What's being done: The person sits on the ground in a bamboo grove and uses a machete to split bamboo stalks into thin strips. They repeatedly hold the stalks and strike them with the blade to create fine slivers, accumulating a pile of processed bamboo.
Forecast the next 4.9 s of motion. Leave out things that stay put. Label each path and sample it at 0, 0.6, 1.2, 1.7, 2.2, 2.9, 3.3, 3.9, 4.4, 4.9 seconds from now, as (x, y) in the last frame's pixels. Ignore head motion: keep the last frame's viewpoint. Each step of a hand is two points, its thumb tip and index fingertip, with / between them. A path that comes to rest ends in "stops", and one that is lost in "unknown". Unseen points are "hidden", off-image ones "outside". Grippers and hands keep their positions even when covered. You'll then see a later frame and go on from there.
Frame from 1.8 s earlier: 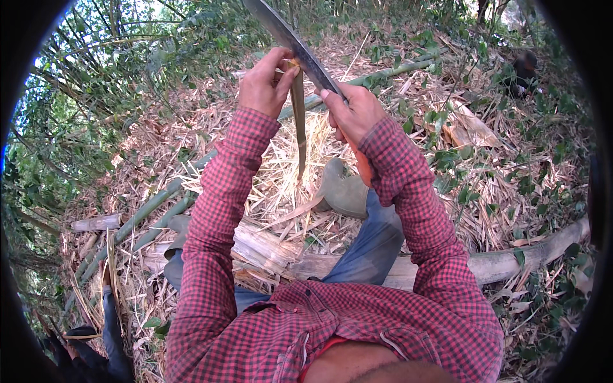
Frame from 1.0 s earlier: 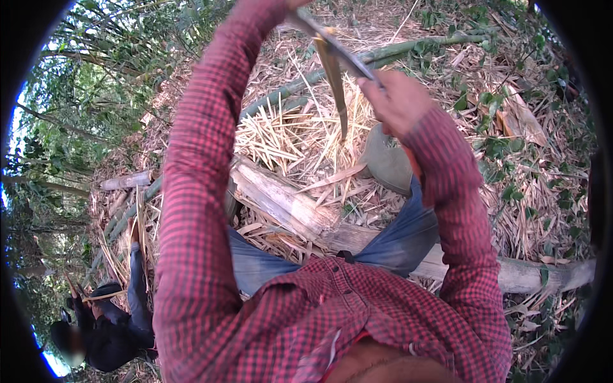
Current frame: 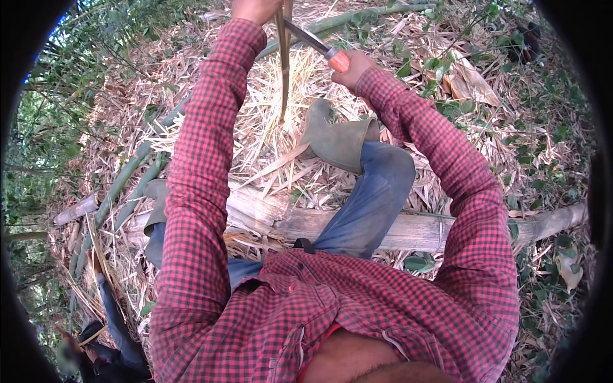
machete with orange handle: (310, 40) (267, 69) (274, 135) (292, 141) (315, 134) (329, 108) (338, 115) outside (312, 5) (320, 11)
long bamboo strip: (284, 57) (256, 71) (186, 155) (209, 160) (172, 131) (208, 90) (243, 84) (279, 51) (296, 55) (302, 52)
left hand: outside outside (112, 167)/(112, 163) (114, 178)/(122, 174) (39, 218)/(49, 201) (120, 81)/(140, 79) (163, 63)/(196, 59) outside (294, 5)/outside outside
right hand: (336, 74)/(335, 61) (281, 104)/(290, 89) (284, 160)/(287, 149) (312, 179)/(311, 169) (320, 180)/(322, 168) (326, 173)/(338, 149) (332, 170)/(334, 159) (313, 77)/(336, 40) (320, 79)/(346, 42) (342, 83)/(362, 57)

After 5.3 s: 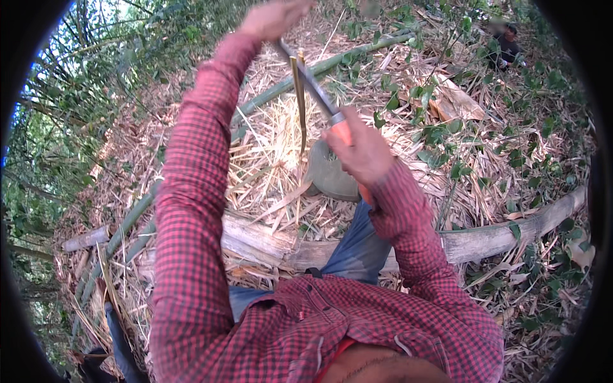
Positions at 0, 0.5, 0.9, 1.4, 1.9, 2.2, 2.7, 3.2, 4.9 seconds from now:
machete with orange handle: (316, 91) (308, 109) (321, 96) (290, 149) (281, 158) (279, 184) (274, 185) (273, 190) (390, 162)
long bamboo strip: (301, 103) (299, 90) (309, 83) (254, 108) (224, 108) (221, 124) (203, 149) (181, 174) (219, 101)
left hand: (305, 10)/outside (287, 48)/(288, 38) (314, 39)/(308, 26) (230, 44)/(222, 40) (183, 29)/(175, 26) (199, 61)/(202, 62) (155, 99)/(157, 97) (107, 147)/(110, 143) (121, 42)/(140, 38)
right hand: (326, 139)/(338, 120) (323, 140)/(329, 126) (335, 122)/(340, 107) (293, 173)/(300, 164) (285, 180)/(292, 165) (285, 204)/(293, 194) (280, 203)/(283, 190) (283, 215)/(285, 205) (357, 203)/(369, 188)

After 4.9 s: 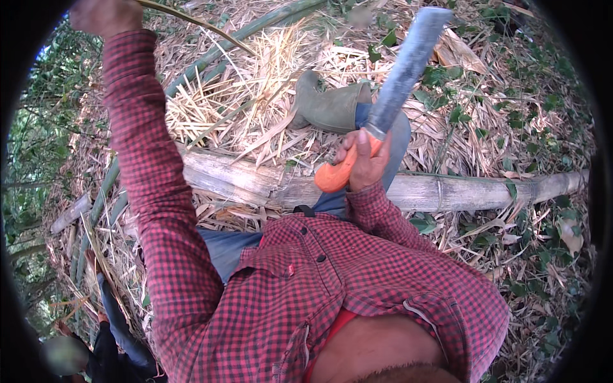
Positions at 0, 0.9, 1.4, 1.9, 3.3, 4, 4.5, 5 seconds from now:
machete with orange handle: (395, 91) outside outside outside outside outside outside outside
long bamboo strip: (196, 21) (239, 33) (255, 32) (262, 31) (285, 34) (291, 31) (293, 36) (305, 44)
right hand: (356, 132)/(369, 117) (313, 45)/(305, 29) (279, 23)/(275, 7) (285, 24)/(285, 7) (309, 31)/(310, 20) (313, 29)/(314, 19) (314, 32)/(313, 14) (324, 23)/(332, 14)

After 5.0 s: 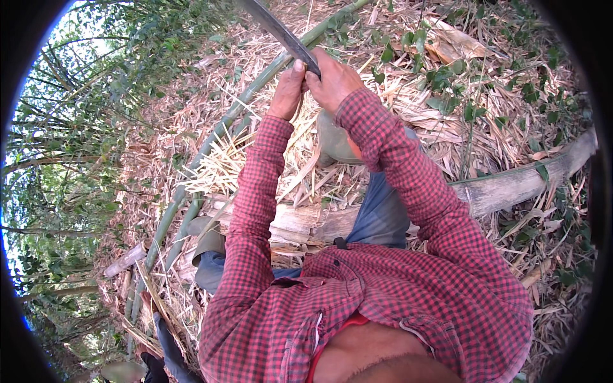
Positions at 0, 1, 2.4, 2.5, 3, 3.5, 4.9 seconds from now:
machete with orange handle: (293, 46) (295, 27) (284, 62) (281, 72) (278, 62) (263, 92) (269, 128)
long bamboo strip: (302, 96) (303, 80) (288, 74) (282, 77) (269, 72) (249, 81) (256, 128)
thin pale bamboo sliver: hidden hidden (293, 48) (286, 52) (278, 50) (262, 71) (253, 118)
left hand: (296, 60)/(317, 73) (306, 43)/(301, 40) (261, 50)/(255, 49) (245, 54)/(239, 53) (229, 44)/(227, 43) (240, 63)/(227, 52) (227, 79)/(222, 70)
right hand: (309, 73)/(314, 61) (303, 56)/(308, 53) (303, 89)/(306, 75) (300, 95)/(301, 79) (290, 80)/(290, 72) (284, 111)/(280, 100) (295, 144)/(288, 128)

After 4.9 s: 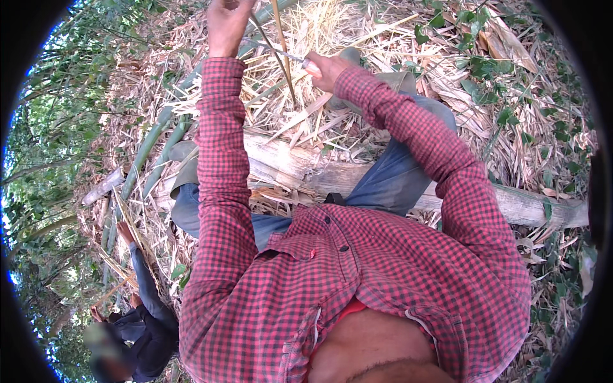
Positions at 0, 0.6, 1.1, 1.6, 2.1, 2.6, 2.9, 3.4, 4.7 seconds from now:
machete with orange handle: (285, 55) (276, 91) (284, 60) (363, 23) (340, 73) (339, 70) (333, 59) (290, 40) outside
long bamboo strip: (273, 53) (216, 46) (183, 85) (170, 117) (241, 101) (267, 101) (278, 96) (292, 6) (296, 27)
thin pale bamboo sliver: (282, 40) hidden hidden hidden hidden (287, 124) (292, 134) stops
left hand: outside (189, 33)/(215, 43) (76, 162)/(108, 138) (48, 175)/(62, 173) (192, 42)/(212, 37) (252, 67)/(259, 64) (283, 107)/(285, 98) (271, 51)/(267, 43) (248, 142)/(249, 123)
right hand: (313, 79)/(309, 59) (303, 126)/(302, 110) (327, 97)/(329, 80) (361, 58)/(367, 59) (339, 105)/(347, 104) (341, 104)/(345, 101) (339, 98)/(344, 88) (346, 74)/(349, 56) (436, 3)/outside

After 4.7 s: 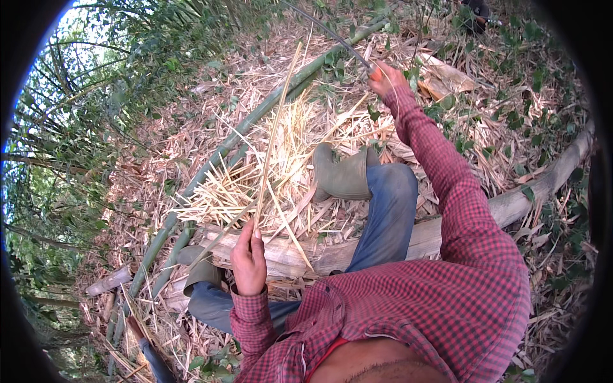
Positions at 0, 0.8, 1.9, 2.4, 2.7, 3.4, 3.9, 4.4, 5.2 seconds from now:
machete with orange handle: (340, 40) (310, 57) (287, 99) (348, 74) (283, 150) (306, 68) (284, 109) (302, 94) (315, 87)
long bamboo strip: (274, 139) (274, 151) (265, 146) (250, 153) (255, 147) (257, 161) (266, 165) (164, 182) (226, 152)
left hand: (254, 233)/(253, 219) (264, 242)/(266, 227) (259, 239)/(255, 229) (251, 243)/(251, 234) (253, 231)/(253, 218) (264, 244)/(273, 233) (267, 252)/(276, 240) (167, 180)/(173, 166) (191, 173)/(182, 160)
right hand: (368, 81)/(373, 73) (353, 87)/(355, 72) (344, 107)/(344, 95) (353, 90)/(356, 74) (339, 144)/(334, 131) (354, 98)/(355, 86) (342, 122)/(339, 110) (310, 134)/(312, 132) (322, 115)/(328, 92)

